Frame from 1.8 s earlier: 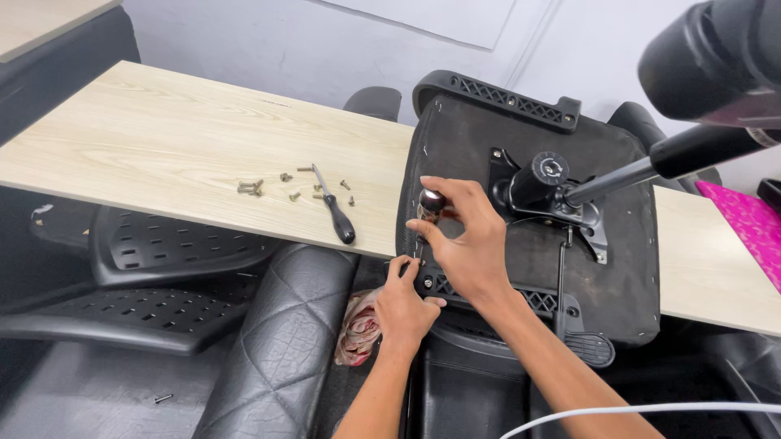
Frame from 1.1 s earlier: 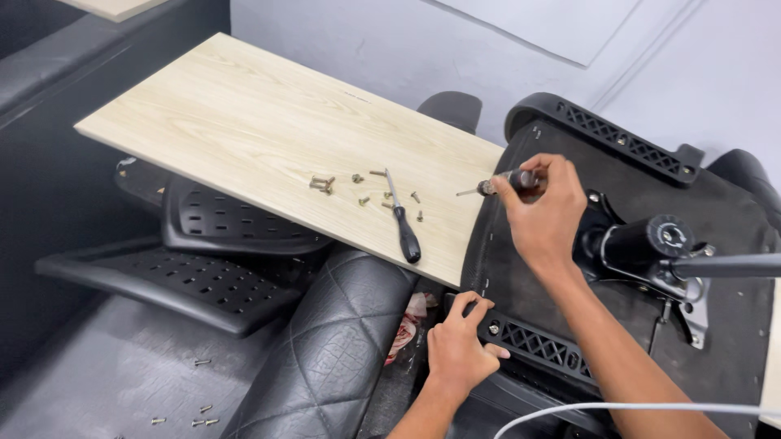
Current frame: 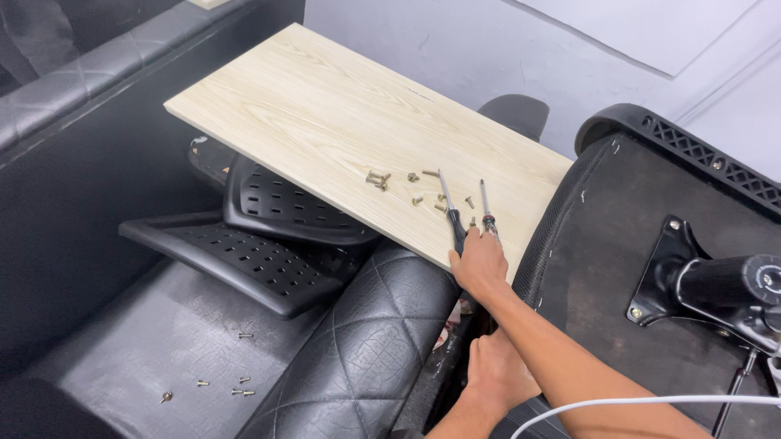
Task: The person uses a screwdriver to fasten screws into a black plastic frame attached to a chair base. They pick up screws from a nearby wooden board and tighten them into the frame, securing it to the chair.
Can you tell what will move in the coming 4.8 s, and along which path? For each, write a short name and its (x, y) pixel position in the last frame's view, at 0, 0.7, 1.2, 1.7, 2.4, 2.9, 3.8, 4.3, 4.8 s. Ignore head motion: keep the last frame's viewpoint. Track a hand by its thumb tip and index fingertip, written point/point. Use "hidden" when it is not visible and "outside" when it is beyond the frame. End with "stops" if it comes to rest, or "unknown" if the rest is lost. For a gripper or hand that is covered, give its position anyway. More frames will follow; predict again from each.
screwdriver with patterned handle: (488, 219) (501, 249) stops
screwdriver with black handle: (454, 219) (717, 347) outside outside outside outside (617, 419) (627, 396) (677, 406)
left hand: (547, 367)/(535, 343) (560, 397)/(552, 343) (564, 402)/(553, 349) (561, 403)/(554, 348) (560, 403)/(553, 347) (563, 401)/(554, 346) (557, 403)/(552, 346) stops
right hand: (450, 253)/(472, 239) (737, 367)/(761, 346) outside outside outside outside (592, 396)/(596, 389) (593, 378)/(598, 376) (624, 386)/(629, 384)

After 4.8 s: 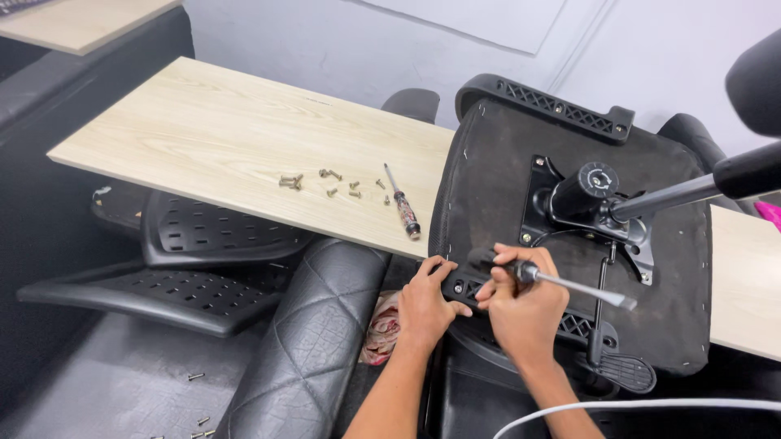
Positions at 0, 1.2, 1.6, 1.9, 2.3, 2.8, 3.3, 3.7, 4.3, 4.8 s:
screwdriver with black handle: (532, 273) (529, 367) (519, 350) (514, 340) (517, 335) (520, 315) (508, 292) (502, 275) (503, 275) (510, 281)
right hand: (499, 274)/(500, 270) (531, 390)/(551, 378) (518, 366)/(533, 354) (515, 364)/(523, 350) (521, 357)/(527, 342) (522, 328)/(547, 316) (524, 282)/(514, 274) (502, 283)/(516, 242) (494, 279)/(516, 250) (490, 282)/(527, 257)

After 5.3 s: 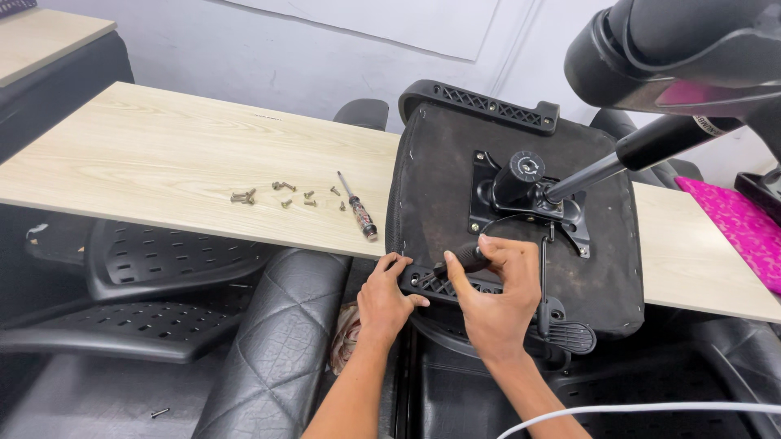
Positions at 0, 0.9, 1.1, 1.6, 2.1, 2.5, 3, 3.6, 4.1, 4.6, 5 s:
screwdriver with black handle: (456, 262) (440, 273) (452, 268) (452, 273) (449, 273) (450, 268) (447, 247) (438, 252) (446, 251) (444, 247) (433, 249)
left hand: (428, 305)/(409, 262) (433, 308)/(414, 267) (432, 309)/(415, 265) (438, 303)/(411, 264) (421, 289)/(412, 261) (433, 302)/(407, 263) (430, 306)/(399, 261) stops
right hand: (453, 257)/(478, 242) (434, 282)/(449, 260) (442, 268)/(459, 244) (444, 279)/(464, 259) (430, 290)/(449, 266) (439, 278)/(464, 258) (436, 261)/(452, 225) (423, 261)/(442, 230) (425, 251)/(455, 227) (428, 244)/(458, 223) (415, 253)/(439, 232)

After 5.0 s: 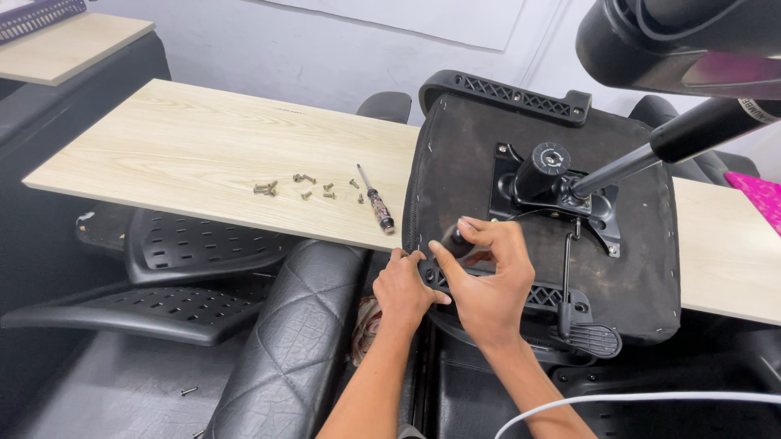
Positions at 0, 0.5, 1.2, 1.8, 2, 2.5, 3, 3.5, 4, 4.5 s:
screwdriver with black handle: (454, 244) (471, 246) (456, 241) (460, 239) (470, 245) (484, 258) (472, 250) (473, 242) (456, 254) (457, 250)
right hand: (436, 248)/(461, 227) (458, 238)/(487, 224) (441, 251)/(462, 220) (448, 254)/(462, 214) (449, 241)/(480, 215) (469, 260)/(505, 240) (456, 245)/(488, 230) (455, 238)/(491, 224) (447, 265)/(460, 232) (445, 265)/(460, 228)

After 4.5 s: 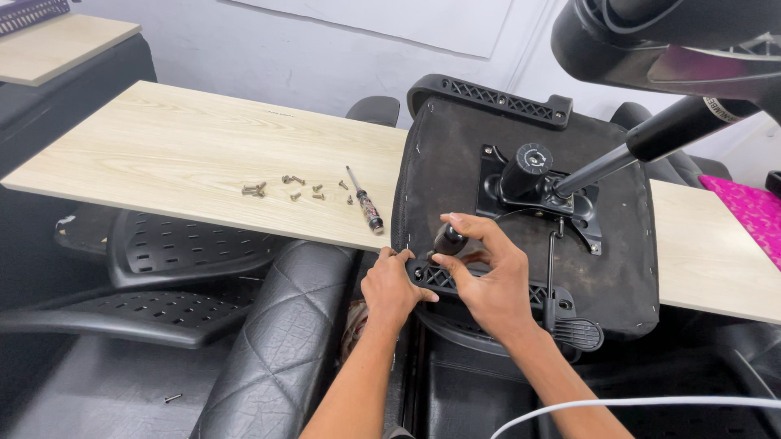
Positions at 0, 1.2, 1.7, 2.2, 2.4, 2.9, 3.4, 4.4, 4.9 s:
screwdriver with black handle: (447, 244) (448, 233) (448, 230) (470, 244) (465, 242) (460, 247) (461, 254) (472, 256) (466, 253)
right hand: (435, 259)/(449, 222) (437, 229)/(454, 203) (433, 244)/(455, 196) (478, 246)/(492, 212) (470, 247)/(486, 216) (467, 253)/(483, 224) (473, 265)/(477, 240) (460, 246)/(489, 237) (473, 262)/(486, 229)

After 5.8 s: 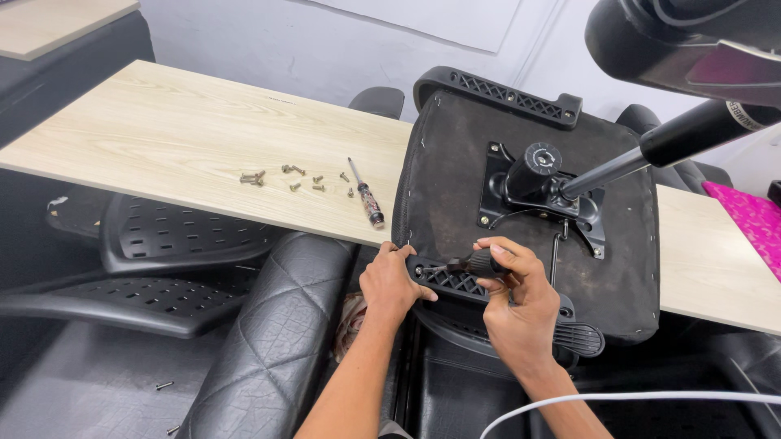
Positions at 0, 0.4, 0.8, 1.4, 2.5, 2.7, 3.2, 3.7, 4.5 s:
screwdriver with black handle: (469, 265) (464, 262) (462, 252) (465, 265) (473, 247) (471, 258) (462, 262) (460, 239) (460, 226)
left hand: (432, 302)/(410, 254) (433, 301)/(410, 254) (433, 301)/(411, 253) (433, 301)/(409, 250) (434, 300)/(410, 252) (433, 300)/(410, 253) (442, 299)/(416, 253) (442, 298)/(419, 255) (447, 292)/(425, 251)
right hand: (486, 275)/(492, 249) (479, 271)/(480, 249) (462, 265)/(477, 234) (465, 270)/(487, 251) (473, 251)/(501, 223) (471, 268)/(495, 240) (448, 273)/(473, 247) (441, 258)/(473, 213) (455, 238)/(464, 205)

